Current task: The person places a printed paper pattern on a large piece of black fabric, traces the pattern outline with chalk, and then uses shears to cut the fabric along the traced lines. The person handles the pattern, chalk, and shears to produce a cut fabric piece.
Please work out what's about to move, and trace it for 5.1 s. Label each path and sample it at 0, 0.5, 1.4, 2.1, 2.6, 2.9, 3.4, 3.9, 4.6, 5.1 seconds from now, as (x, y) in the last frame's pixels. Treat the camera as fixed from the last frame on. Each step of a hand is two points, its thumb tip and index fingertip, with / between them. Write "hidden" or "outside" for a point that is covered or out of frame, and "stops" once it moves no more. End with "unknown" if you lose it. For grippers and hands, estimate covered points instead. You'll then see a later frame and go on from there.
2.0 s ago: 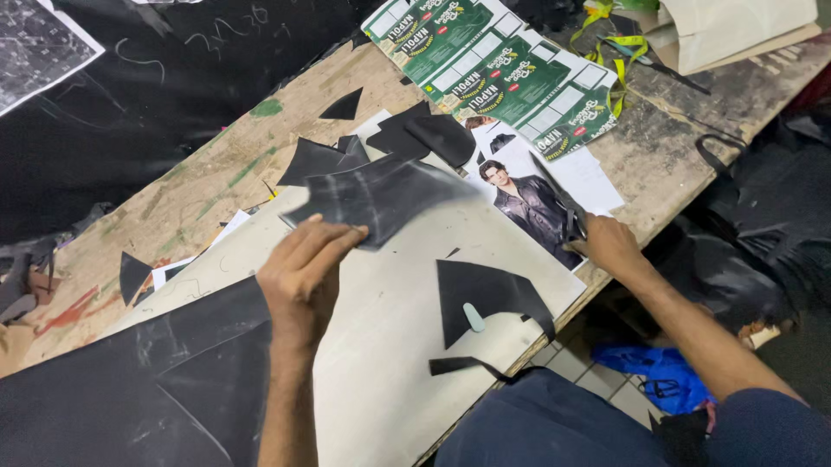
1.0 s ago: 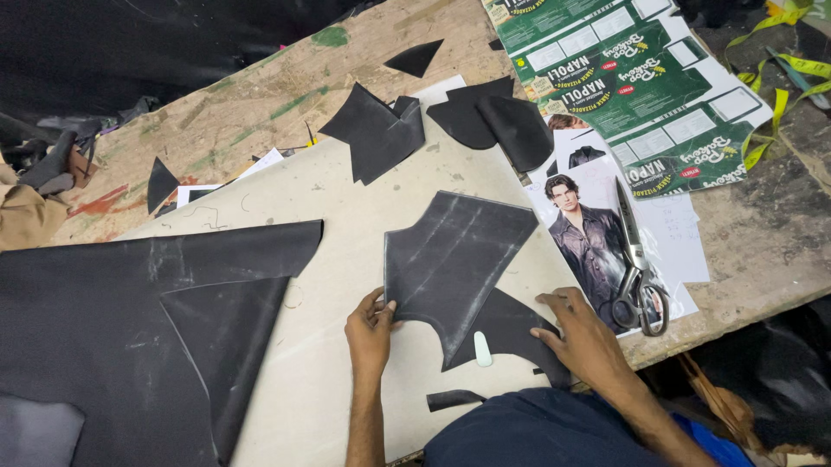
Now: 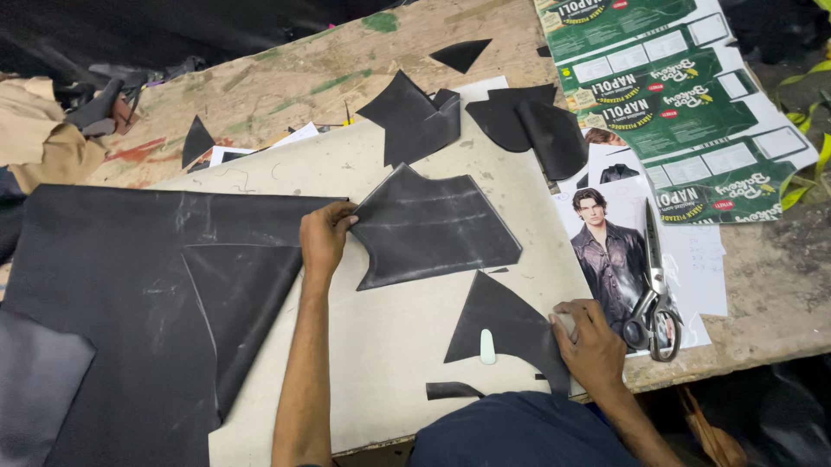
black fabric panel with chalk lines: (431, 227) (431, 231) (431, 231) (431, 231) (425, 231) (428, 225) (445, 218) (445, 225) stops
left hand: (355, 215)/(354, 203) (349, 225)/(341, 206) (350, 219)/(346, 205) (354, 222)/(346, 209) (370, 232)/(351, 209) (369, 234)/(331, 206) (379, 219)/(346, 188) (384, 247)/(359, 216) (382, 257)/(367, 241) (365, 259)/(362, 243)
right hand: (553, 320)/(559, 309) (553, 320)/(560, 312) (554, 310)/(561, 304) (542, 293)/(550, 285) (495, 250)/(512, 243) (497, 239)/(518, 210) (519, 248)/(514, 238) (514, 253)/(513, 243) (538, 244)/(537, 222) (533, 243)/(536, 223)

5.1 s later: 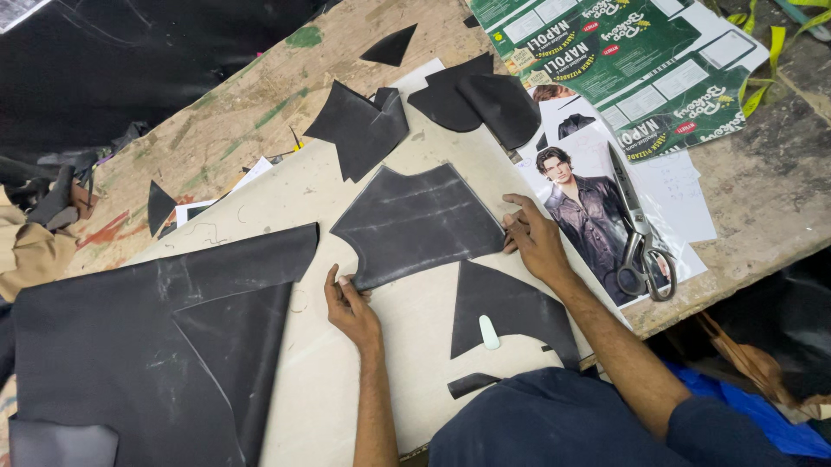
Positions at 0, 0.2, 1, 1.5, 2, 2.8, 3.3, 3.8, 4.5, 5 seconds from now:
black fabric panel with chalk lines: (415, 224) (414, 224) (416, 222) (425, 209) (426, 231) (432, 226) (458, 212) stops
left hand: (344, 279)/(337, 264) (346, 277)/(339, 264) (414, 274)/(378, 254) (400, 213)/(403, 219) (366, 221)/(365, 232) (409, 192)/(324, 151) (416, 234)/(389, 215) (418, 222)/(400, 207) (396, 226)/(393, 216) (398, 226)/(395, 223)
right hand: (504, 219)/(503, 198) (502, 222)/(503, 200) (488, 236)/(495, 209) (478, 234)/(483, 193) (479, 245)/(480, 231) (462, 223)/(465, 175) (509, 246)/(523, 204) (509, 256)/(503, 244) (520, 261)/(524, 237) (520, 280)/(531, 266)

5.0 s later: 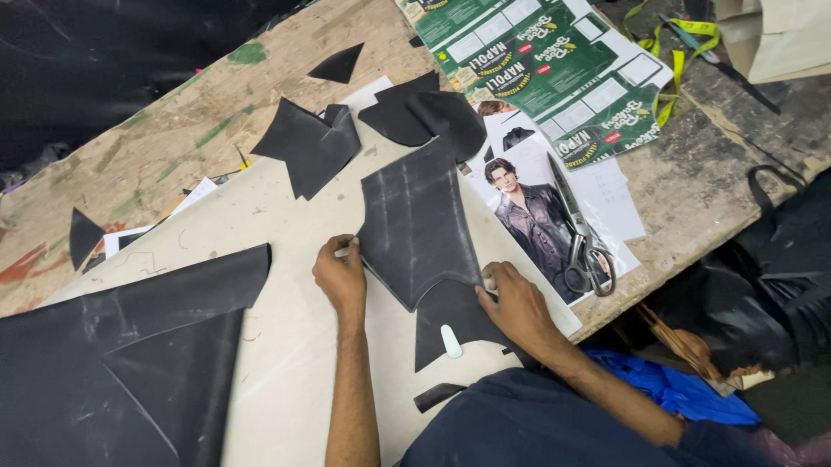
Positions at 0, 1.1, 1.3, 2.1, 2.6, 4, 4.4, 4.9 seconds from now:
pale tailor's chalk: (451, 341) (451, 341) (451, 341) (451, 341) (451, 341) (392, 273) (393, 252) (392, 216)
left hand: (354, 241)/(351, 239) (350, 250)/(338, 238) (350, 253)/(338, 240) (350, 257)/(344, 245) (355, 253)/(343, 239) (364, 274)/(373, 214) stops
right hand: (478, 291)/(487, 276) (476, 286)/(483, 284) (473, 289)/(488, 281) (494, 276)/(497, 278) (466, 334)/(478, 321) (388, 280)/(393, 258) (388, 257)/(391, 236) (387, 221)/(388, 199)

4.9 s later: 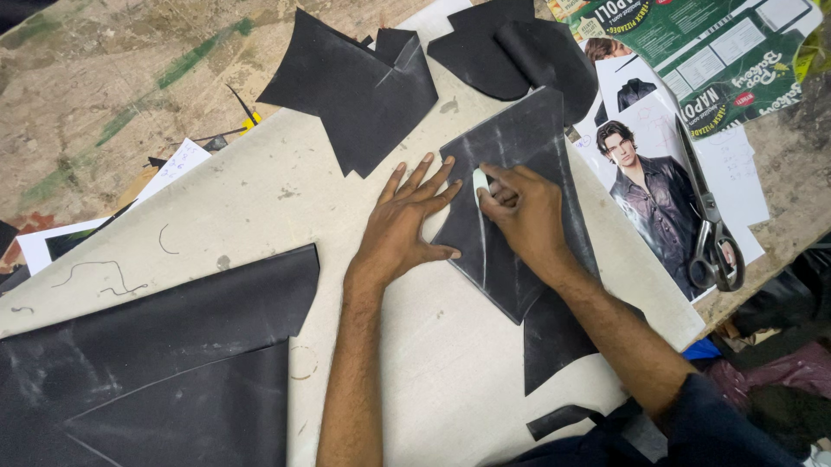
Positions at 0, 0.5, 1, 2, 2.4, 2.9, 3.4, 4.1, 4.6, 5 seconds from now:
pale tailor's chalk: (480, 184) (469, 125) (544, 285) (530, 250) (526, 200) (515, 126) (631, 169) (669, 232) (650, 242) (650, 242)
black fabric offcut with thin tail: (561, 331) (561, 331) (561, 331) (561, 331) (561, 331) (561, 331) (561, 331) (561, 331) (595, 317) (596, 323)
left hand: (458, 268)/(465, 189) (459, 270)/(465, 192) (503, 271)/(504, 191) (511, 277)/(508, 188) (508, 280)/(509, 189) (509, 280)/(510, 191) (513, 270)/(517, 178) (475, 254)/(447, 239) (466, 259)/(443, 252) (462, 266)/(442, 260)
right hand: (480, 194)/(483, 164) (472, 129)/(471, 102) (546, 296)/(554, 263) (527, 261)/(532, 233) (524, 211)/(528, 182) (513, 134)/(516, 106) (633, 171)/(638, 144) (673, 228)/(677, 211) (641, 348)/(631, 338) (643, 358)/(634, 350)

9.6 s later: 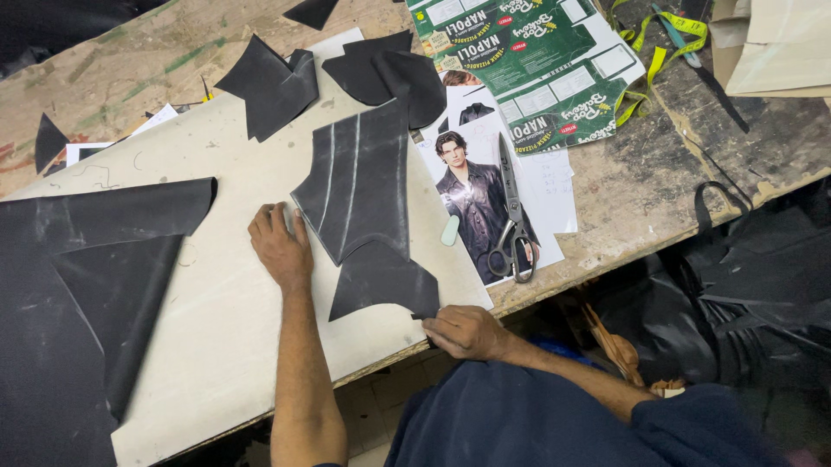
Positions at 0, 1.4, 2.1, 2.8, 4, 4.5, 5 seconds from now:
black fabric panel with chalk lines: (356, 182) (356, 182) (356, 182) (356, 170) (374, 176) (588, 225) (711, 293)
black fabric offcut with thin tail: (383, 279) (380, 278) (517, 187) (593, 17) stops
left hand: (298, 212)/(283, 205) (294, 213)/(281, 206) (293, 212)/(282, 209) (325, 194)/(284, 192) (350, 174)/(339, 160) (579, 220)/(595, 183) (683, 273)/(695, 244)
right hand: (428, 333)/(427, 324) (426, 317)/(428, 297) (573, 162)/(566, 148) (612, 168)/(627, 142) (627, 171)/(638, 149) (630, 248)/(615, 196) (734, 322)/(736, 301)

